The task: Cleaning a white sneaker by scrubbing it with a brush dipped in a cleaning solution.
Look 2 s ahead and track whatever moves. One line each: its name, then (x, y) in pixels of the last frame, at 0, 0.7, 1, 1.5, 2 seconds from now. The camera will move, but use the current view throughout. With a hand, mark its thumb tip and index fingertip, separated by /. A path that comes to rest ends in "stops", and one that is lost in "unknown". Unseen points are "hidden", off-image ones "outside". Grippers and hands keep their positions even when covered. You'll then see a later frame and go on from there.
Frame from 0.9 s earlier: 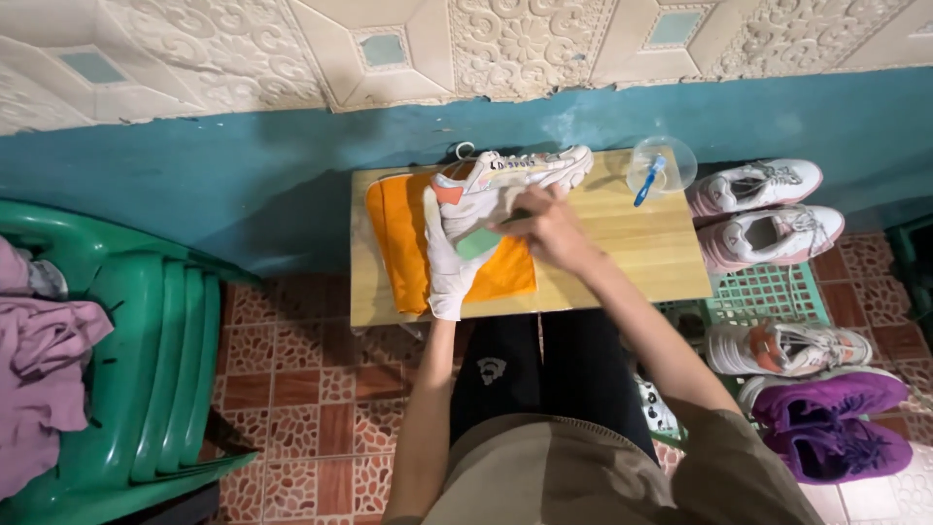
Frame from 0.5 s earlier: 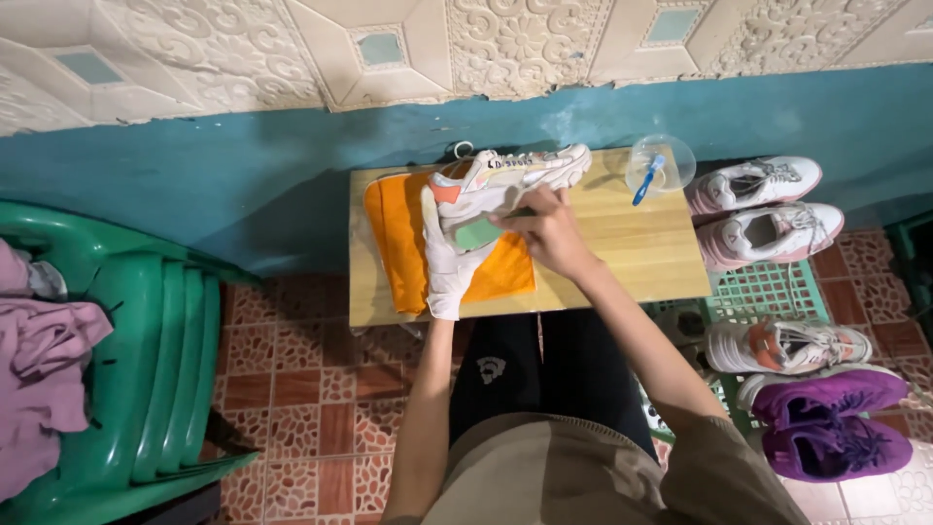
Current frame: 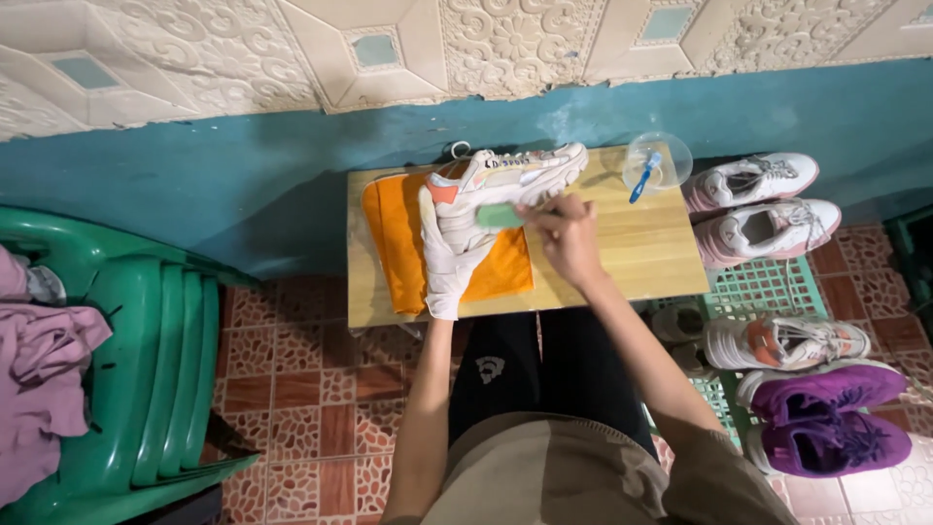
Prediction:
green scrub brush: (513, 214) (506, 212) (539, 193) (531, 193) (516, 203)
right hand: (535, 228)/(523, 224) (531, 223)/(515, 214) (564, 201)/(548, 197) (549, 197)/(536, 194) (540, 212)/(528, 209)

